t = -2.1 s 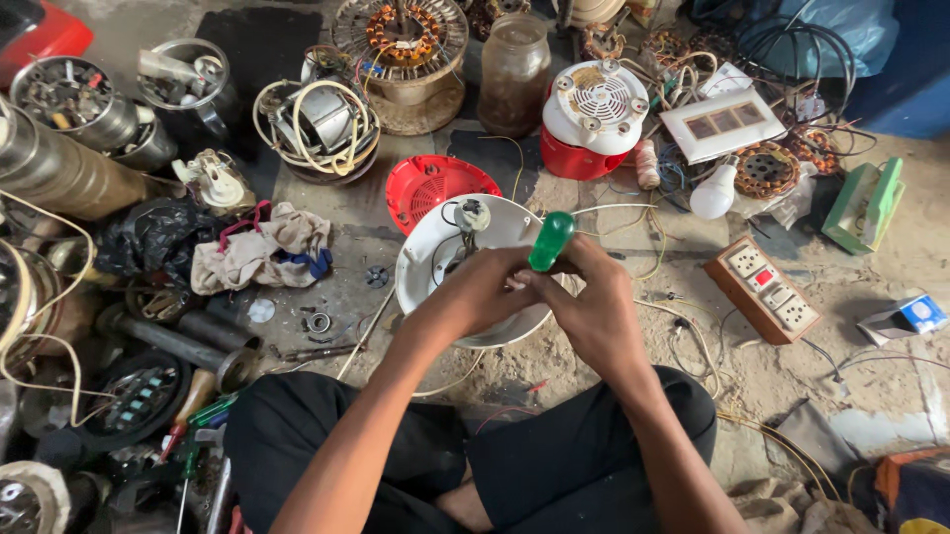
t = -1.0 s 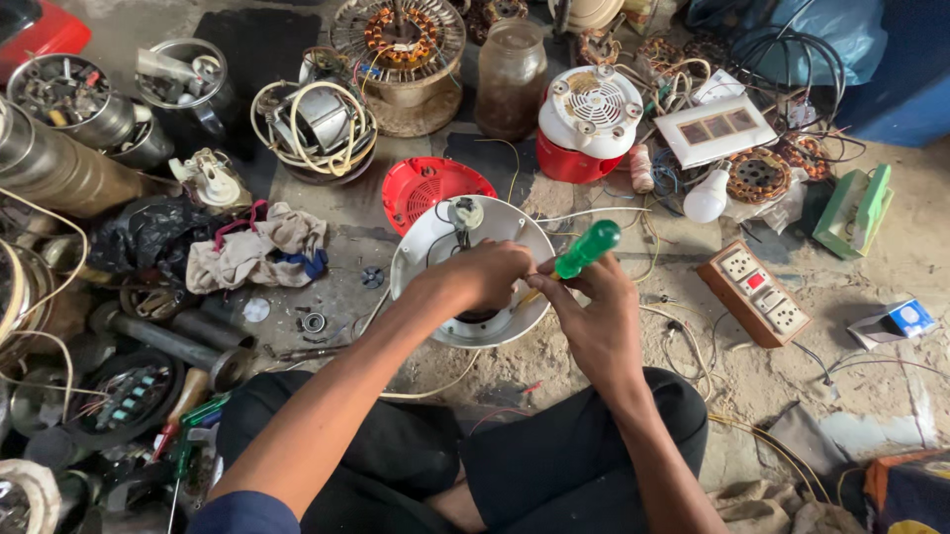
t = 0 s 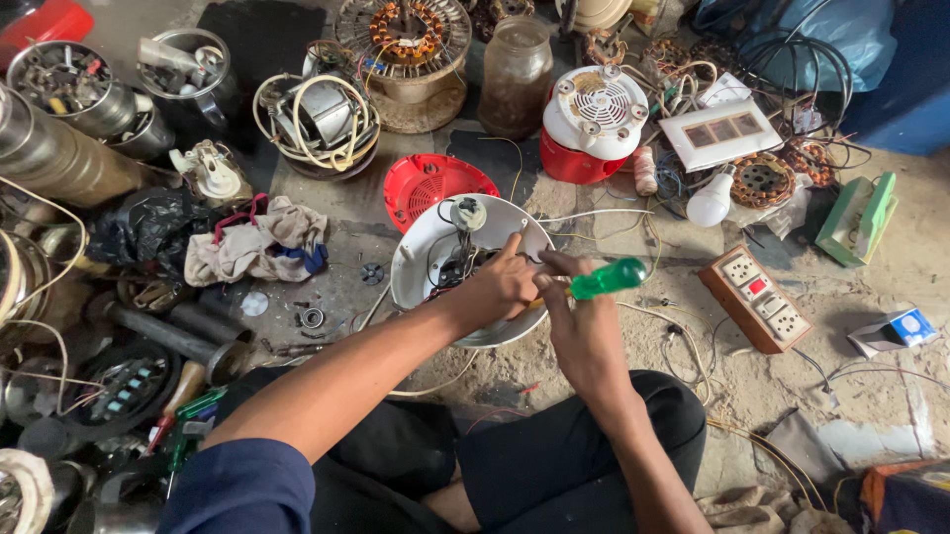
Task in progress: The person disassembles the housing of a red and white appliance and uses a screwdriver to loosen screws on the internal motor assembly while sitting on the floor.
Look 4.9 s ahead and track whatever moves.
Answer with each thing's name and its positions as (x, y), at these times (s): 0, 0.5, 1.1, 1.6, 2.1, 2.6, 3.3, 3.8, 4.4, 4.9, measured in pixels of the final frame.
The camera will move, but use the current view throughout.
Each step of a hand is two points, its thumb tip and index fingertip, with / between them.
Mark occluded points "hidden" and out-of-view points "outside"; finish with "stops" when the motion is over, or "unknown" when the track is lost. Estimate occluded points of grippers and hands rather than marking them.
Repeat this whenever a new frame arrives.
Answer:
green-handled screwdriver with yellow shaft: (573, 289) (580, 266) (573, 276) (595, 266) (580, 280) (587, 274) (578, 270) (564, 276) (564, 272) (556, 278)
left hand: (530, 302)/(550, 282) (522, 291)/(527, 285) (502, 315)/(518, 305) (504, 313)/(521, 309) (516, 301)/(526, 304) (515, 304)/(525, 305) (508, 298)/(518, 298) (523, 302)/(534, 301) stops
right hand: (540, 278)/(543, 253) (557, 279)/(559, 246) (553, 289)/(568, 247) (563, 284)/(574, 252) (555, 289)/(563, 265) (561, 289)/(569, 248) (549, 288)/(556, 269) (534, 282)/(536, 265) (546, 288)/(551, 253) (534, 292)/(532, 267)

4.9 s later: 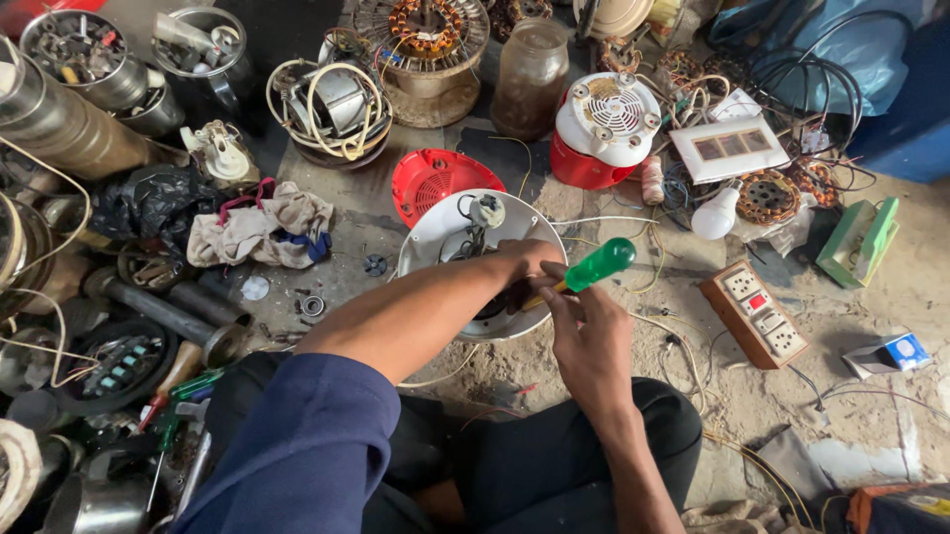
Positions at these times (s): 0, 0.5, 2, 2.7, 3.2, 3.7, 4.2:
green-handled screwdriver with yellow shaft: (568, 282) (567, 289) (770, 294) (581, 279) (582, 276) (577, 277) (703, 291)
left hand: (524, 304)/(536, 299) (523, 306)/(535, 301) (524, 301)/(519, 300) (525, 307)/(526, 307) (526, 307)/(529, 307) (526, 296)/(529, 298) (341, 283)/(332, 279)
right hand: (546, 294)/(545, 269) (538, 295)/(542, 268) (739, 299)/(735, 275) (573, 277)/(575, 275) (572, 278)/(574, 274) (566, 279)/(565, 274) (674, 319)/(663, 300)

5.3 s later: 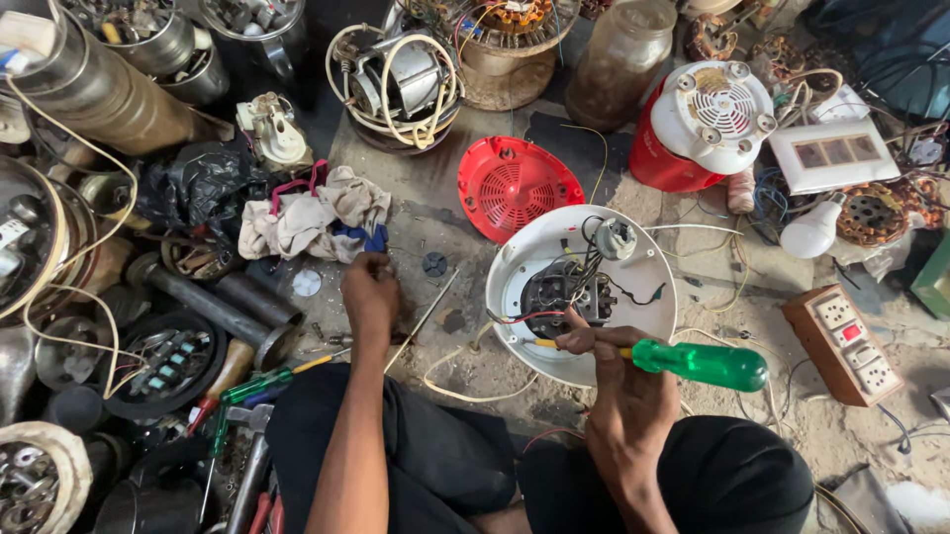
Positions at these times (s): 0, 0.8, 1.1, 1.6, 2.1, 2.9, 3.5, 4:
green-handled screwdriver with yellow shaft: (634, 353) (588, 343) (599, 344) (595, 338) (552, 307) (557, 324) (551, 322) (566, 325)
left hand: (382, 272)/(385, 260) (516, 359)/(513, 320) (563, 363)/(571, 348) (566, 357)/(570, 339) (550, 342)/(547, 321) (537, 348)/(554, 323) (539, 345)/(543, 317) (548, 347)/(538, 318)
right hand: (603, 340)/(593, 338) (565, 344)/(571, 330) (609, 364)/(659, 325) (663, 280)/(628, 365) (542, 308)/(538, 306) (537, 355)/(542, 314) (540, 342)/(545, 305) (542, 339)/(546, 310)

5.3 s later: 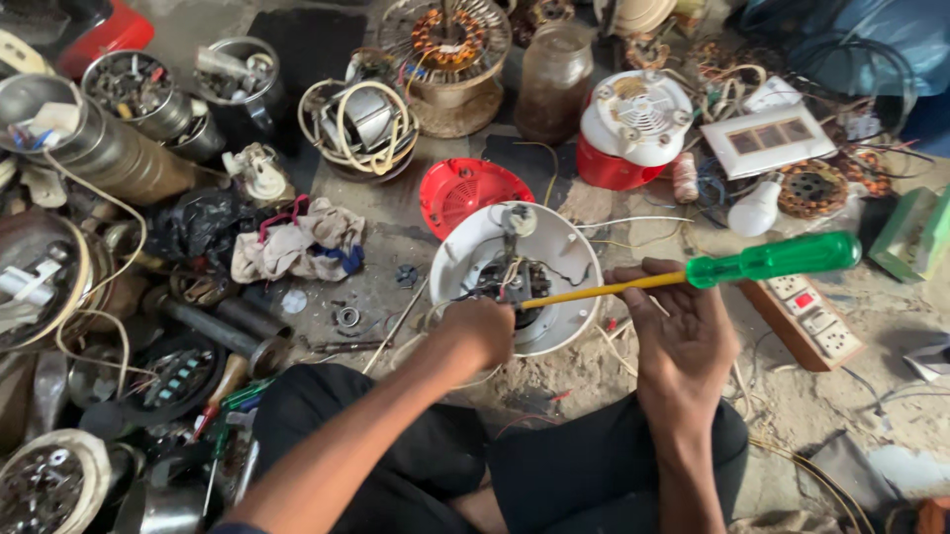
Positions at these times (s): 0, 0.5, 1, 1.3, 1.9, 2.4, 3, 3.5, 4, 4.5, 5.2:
green-handled screwdriver with yellow shaft: (687, 276) (708, 295) (707, 296) (709, 299) (669, 304) (662, 300) (659, 298) (659, 298) (655, 295) (657, 297) (648, 292)
left hand: (496, 341)/(493, 339) (469, 332)/(461, 326) (462, 329)/(453, 329) (465, 335)/(455, 337) (468, 334)/(457, 338) (469, 332)/(458, 334) (471, 331)/(459, 332) (471, 329)/(458, 330) (474, 332)/(459, 329) (462, 324)/(462, 285) (475, 326)/(473, 306)
right hand: (633, 295)/(651, 266) (665, 309)/(680, 286) (662, 309)/(676, 286) (661, 312)/(676, 288) (632, 319)/(643, 298) (629, 314)/(638, 295) (623, 313)/(632, 295) (622, 312)/(632, 293) (621, 310)/(630, 293) (623, 310)/(632, 294) (617, 303)/(628, 289)

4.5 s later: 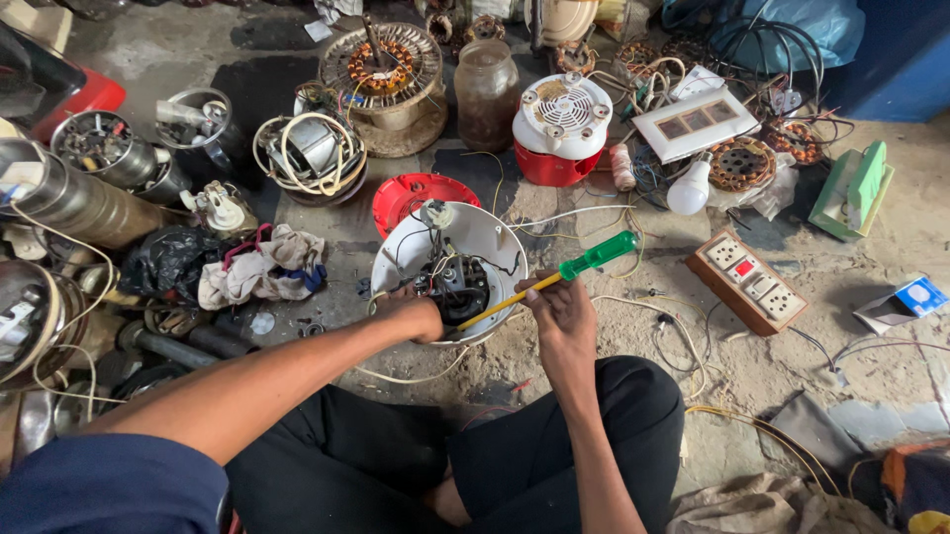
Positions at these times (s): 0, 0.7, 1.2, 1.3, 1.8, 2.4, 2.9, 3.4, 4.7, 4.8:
green-handled screwdriver with yellow shaft: (561, 276) (555, 273) (550, 276) (551, 277) (552, 276) (555, 274) (557, 273) (582, 268) (430, 272) (430, 273)
left hand: (419, 334)/(419, 298) (435, 336)/(434, 317) (433, 332)/(429, 321) (432, 332)/(428, 323) (414, 328)/(410, 327) (434, 327)/(427, 329) (437, 332)/(429, 333) (370, 261)/(375, 272) (423, 349)/(393, 312) (422, 349)/(394, 314)
right hand: (531, 293)/(539, 276) (528, 287)/(537, 273) (527, 291)/(534, 277) (526, 290)/(533, 278) (524, 291)/(531, 277) (522, 290)/(531, 277) (523, 288)/(531, 275) (554, 279)/(560, 266) (416, 284)/(414, 271) (415, 284)/(415, 273)

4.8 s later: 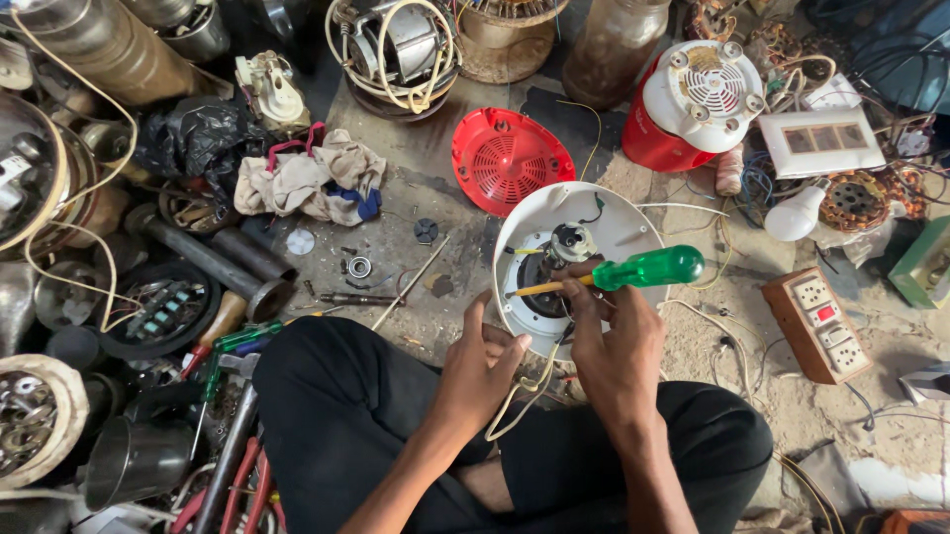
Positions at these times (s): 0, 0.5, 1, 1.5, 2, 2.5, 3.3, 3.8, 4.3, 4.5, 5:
green-handled screwdriver with yellow shaft: (594, 277) (602, 284) (559, 280) (564, 277) (562, 260) (568, 260) (547, 259) (547, 254) (553, 249) (546, 266) (549, 251)
left hand: (524, 343)/(491, 290) (522, 342)/(491, 289) (537, 300)/(542, 284) (534, 296)/(536, 286) (551, 280)/(535, 265) (552, 285)/(533, 277) (532, 284)/(529, 271) (522, 289)/(524, 269) (521, 295)/(530, 270) (518, 298)/(527, 262) (532, 297)/(526, 264)
right hand: (572, 285)/(571, 270) (576, 290)/(580, 275) (550, 278)/(583, 253) (576, 182)/(588, 274) (576, 188)/(555, 220) (569, 205)/(551, 236) (515, 258)/(527, 234) (536, 271)/(542, 241) (540, 272)/(556, 241) (524, 271)/(535, 251) (545, 267)/(546, 250)

